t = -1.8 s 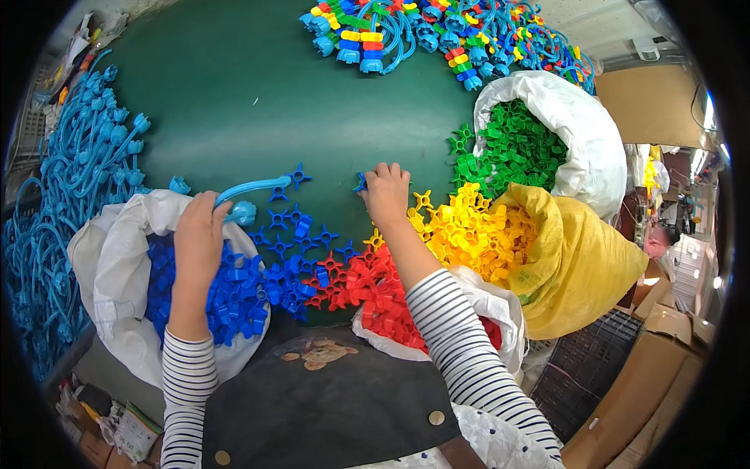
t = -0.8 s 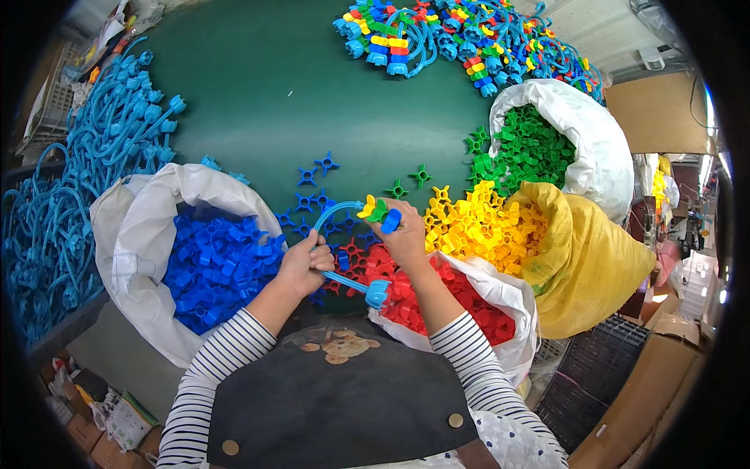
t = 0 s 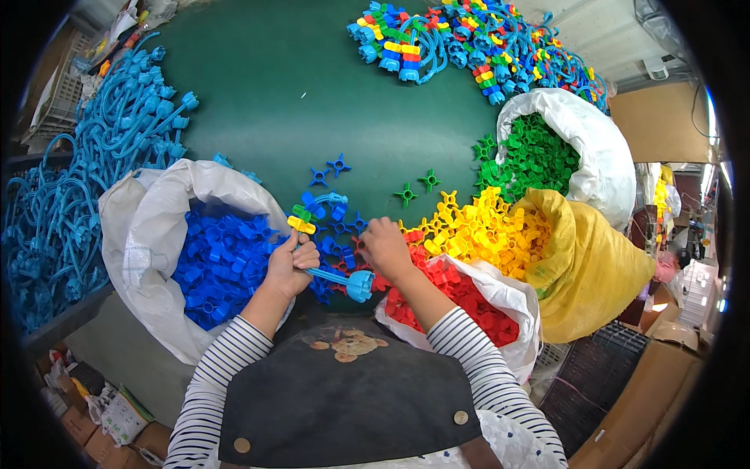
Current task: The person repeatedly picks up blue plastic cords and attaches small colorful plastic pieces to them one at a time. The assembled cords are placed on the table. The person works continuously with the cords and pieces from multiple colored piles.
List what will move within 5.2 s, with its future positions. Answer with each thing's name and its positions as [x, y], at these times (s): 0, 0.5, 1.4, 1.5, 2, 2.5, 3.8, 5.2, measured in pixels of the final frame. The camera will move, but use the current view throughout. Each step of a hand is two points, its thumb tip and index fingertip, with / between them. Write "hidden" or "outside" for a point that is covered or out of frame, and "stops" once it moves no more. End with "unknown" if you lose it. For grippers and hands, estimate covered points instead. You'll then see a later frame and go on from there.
light blue hooked cord: [298, 240] [301, 218] hidden hidden hidden hidden hidden hidden
light blue hooked cord: hidden hidden hidden hidden hidden hidden [343, 125] [393, 187]
white sack of blue pieces: [193, 258] [193, 258] [196, 298] [191, 311] [204, 329] [200, 331] [185, 251] [185, 251]
stack of yellow, green and blue pieces: [305, 215] [303, 190] hidden hidden hidden hidden hidden hidden
red star piece: [359, 244] [330, 178] hidden hidden hidden hidden hidden hidden
left hand: [293, 226]/[300, 238] [308, 212]/[307, 205] [164, 298]/[177, 276] [171, 329]/[188, 305] [173, 380]/[195, 349] [174, 370]/[206, 330] [291, 220]/[298, 178] [232, 277]/[230, 238]
right hand: [362, 250]/[361, 237] [349, 184]/[341, 161] [246, 200]/[231, 169] [227, 230]/[195, 199] [271, 159]/[246, 136] [161, 270]/[155, 269] [343, 139]/[333, 142] [256, 296]/[246, 272]

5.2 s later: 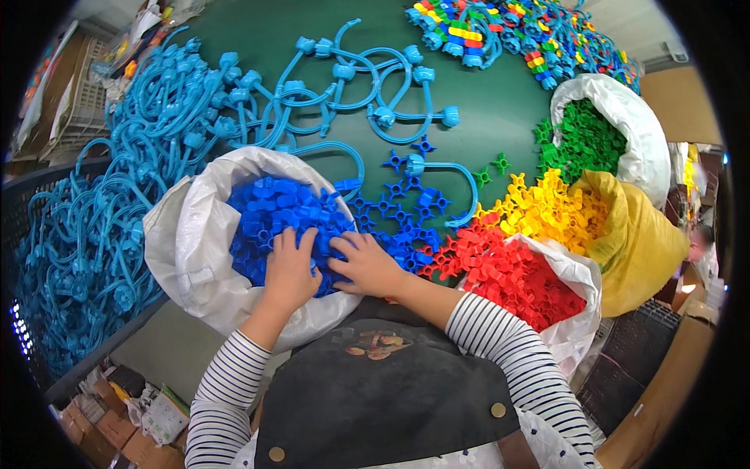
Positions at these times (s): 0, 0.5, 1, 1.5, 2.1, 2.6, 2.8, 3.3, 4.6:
light blue hooked cord: [468, 174] [468, 174] [468, 174] [371, 180] [367, 197] [365, 215] stops
left hand: [314, 269]/[310, 230] [287, 203]/[257, 183] [395, 245]/[387, 222] [397, 194]/[398, 185] [374, 208]/[380, 209] [368, 214]/[375, 219] stops
right hand: [340, 287]/[331, 263] [465, 197]/[482, 188] [477, 192]/[480, 190] [485, 274]/[501, 234] [522, 201]/[541, 184] [542, 143]/[558, 148] [573, 103]/[588, 93] [570, 128]/[583, 119] [573, 122]/[577, 120]

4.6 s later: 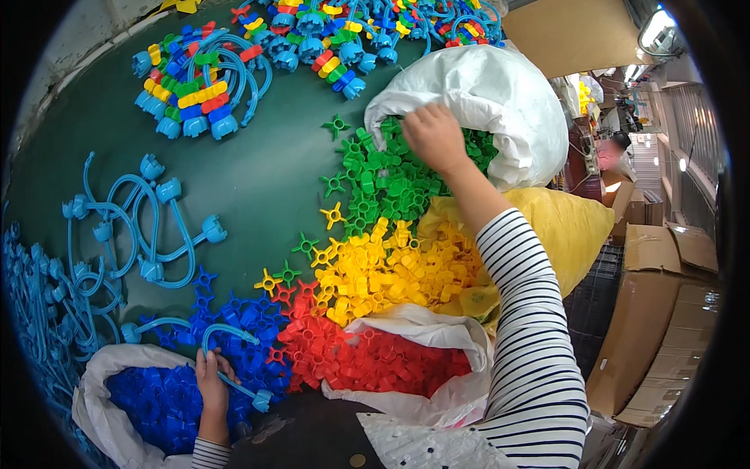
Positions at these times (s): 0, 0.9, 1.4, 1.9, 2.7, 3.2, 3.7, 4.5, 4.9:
light blue hooked cord: [206, 348] [208, 340] [203, 351] [196, 350] [209, 356] [216, 354] [214, 355] [222, 357] [237, 368]
red and yellow star pieces: hidden hidden hidden hidden [284, 288] [283, 296] [288, 285] [257, 318] [233, 336]
green star piece: hidden hidden [315, 151] [277, 277] [288, 292] [295, 301] [291, 310] [282, 329] [276, 328]
left hand: [208, 350]/[217, 350] [209, 339]/[219, 338] [204, 352]/[215, 351] [196, 354]/[208, 353] [204, 356]/[217, 356] [211, 353]/[223, 353] [211, 353]/[224, 354] [217, 352]/[227, 355] [226, 355]/[239, 360]
right hand: [403, 128]/[408, 123] [333, 223]/[361, 192] [318, 159]/[310, 144] [280, 286]/[270, 270] [290, 283]/[287, 281] [299, 299]/[285, 287] [295, 281]/[294, 275] [262, 330]/[251, 314] [262, 347]/[243, 304]

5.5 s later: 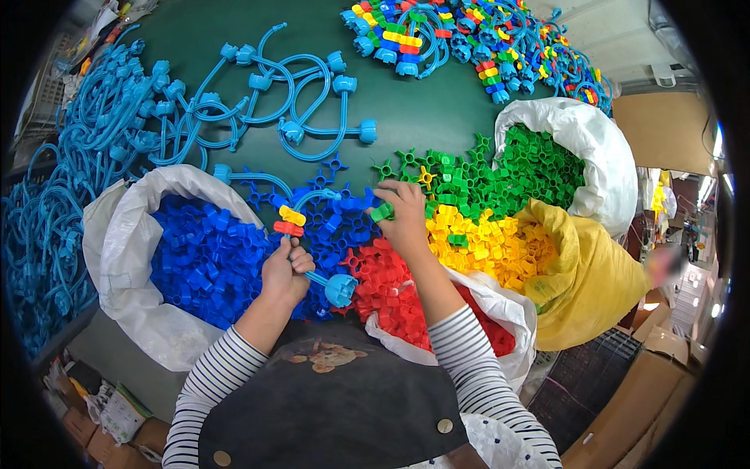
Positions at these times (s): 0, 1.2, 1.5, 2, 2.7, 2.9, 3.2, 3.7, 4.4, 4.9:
light blue hooked cord: [288, 237] [413, 24] [413, 24] hidden hidden hidden hidden hidden hidden hidden
light blue hooked cord: [340, 143] [331, 149] [257, 152] stops
bunch of cords with colorful pieces: [396, 35] [396, 35] [396, 35] [392, 27] [381, 56] [383, 56] [382, 61] [385, 61] [538, 21] [567, 76]
left hand: [282, 235]/[293, 239] [330, 163]/[324, 143] [257, 169]/[259, 149] outside [368, 8]/[340, 11] [371, 13]/[344, 13] [369, 24]/[351, 20] [361, 41]/[352, 25] outside [562, 71]/[554, 44]
right hand: [372, 214]/[374, 195] [382, 102]/[388, 91] [416, 166]/[421, 156] [427, 16]/[449, 25] [402, 77]/[440, 54] [409, 84]/[440, 55] [395, 71]/[425, 45] [397, 66]/[424, 46] [538, 18]/outside [588, 68]/[595, 63]

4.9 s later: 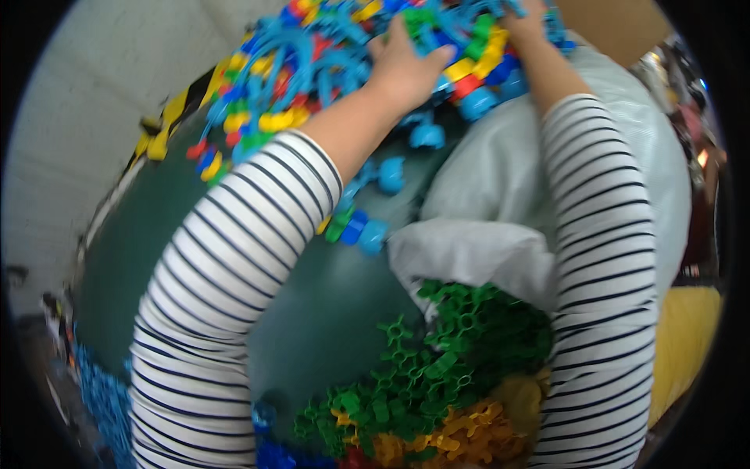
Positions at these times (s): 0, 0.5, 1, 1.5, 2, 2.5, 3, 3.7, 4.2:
light blue hooked cord: [204, 424] [204, 424] [205, 427] outside outside outside outside outside outside
bunch of cords with colorful pieces: [466, 53] [486, 42] stops
blue and green star pieces: hidden hidden hidden [318, 381] [309, 423] outside [280, 466] [284, 454] [268, 450]
red and yellow star pieces: hidden hidden hidden hidden hidden hidden [347, 432] [356, 427] [299, 450]
left hand: [452, 53]/[401, 14] [181, 413]/[171, 399] [251, 464]/[248, 445] outside/[246, 465] [261, 466]/[279, 460] outside outside [280, 468]/outside outside
right hand: outside [493, 74]/[472, 23] [277, 442]/[270, 434] [307, 412]/[296, 407] [294, 459]/[291, 446] [367, 416]/[363, 412] [357, 441]/[350, 438] [361, 435]/[355, 429] outside/[299, 459]

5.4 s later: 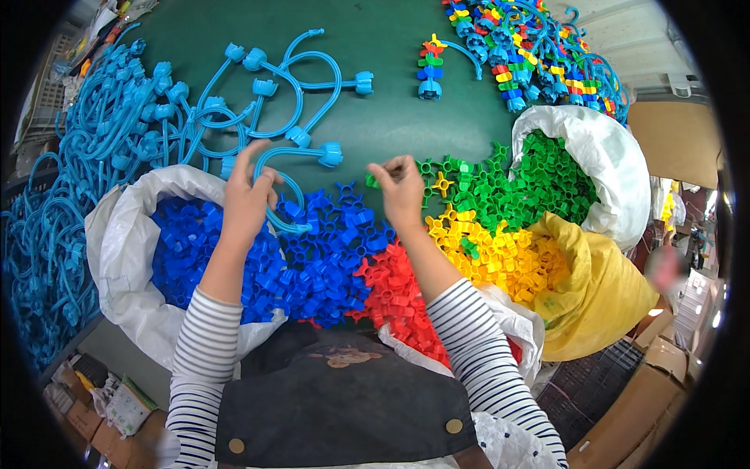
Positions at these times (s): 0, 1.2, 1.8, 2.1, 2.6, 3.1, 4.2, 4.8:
light blue hooked cord: [260, 164] [315, 242] [307, 244] [308, 242] [329, 224] [371, 82] [439, 54] [439, 54]
light blue hooked cord: [337, 82] [337, 82] [337, 82] [337, 82] [337, 82] [337, 82] [292, 211] [345, 249]
blue and green star pieces: [374, 179] [361, 208] [317, 220] [318, 220] [340, 196] [370, 115] [436, 78] [436, 78]
red and yellow star pieces: hidden hidden [416, 226] [402, 227] [405, 195] [369, 84] [439, 57] [439, 57]
left hand: [270, 178]/[267, 158] [314, 226]/[325, 241] [310, 232]/[320, 246] [312, 230]/[323, 244] [331, 208]/[343, 224] [323, 140]/[312, 124] [285, 206]/[301, 211] [336, 236]/[348, 249]
right hand: [370, 162]/[386, 166] [354, 221]/[364, 202] [426, 225]/[429, 220] [410, 238]/[412, 221] [396, 203]/[408, 183] [431, 68]/[429, 56] [402, 218]/[406, 218] [385, 229]/[399, 214]

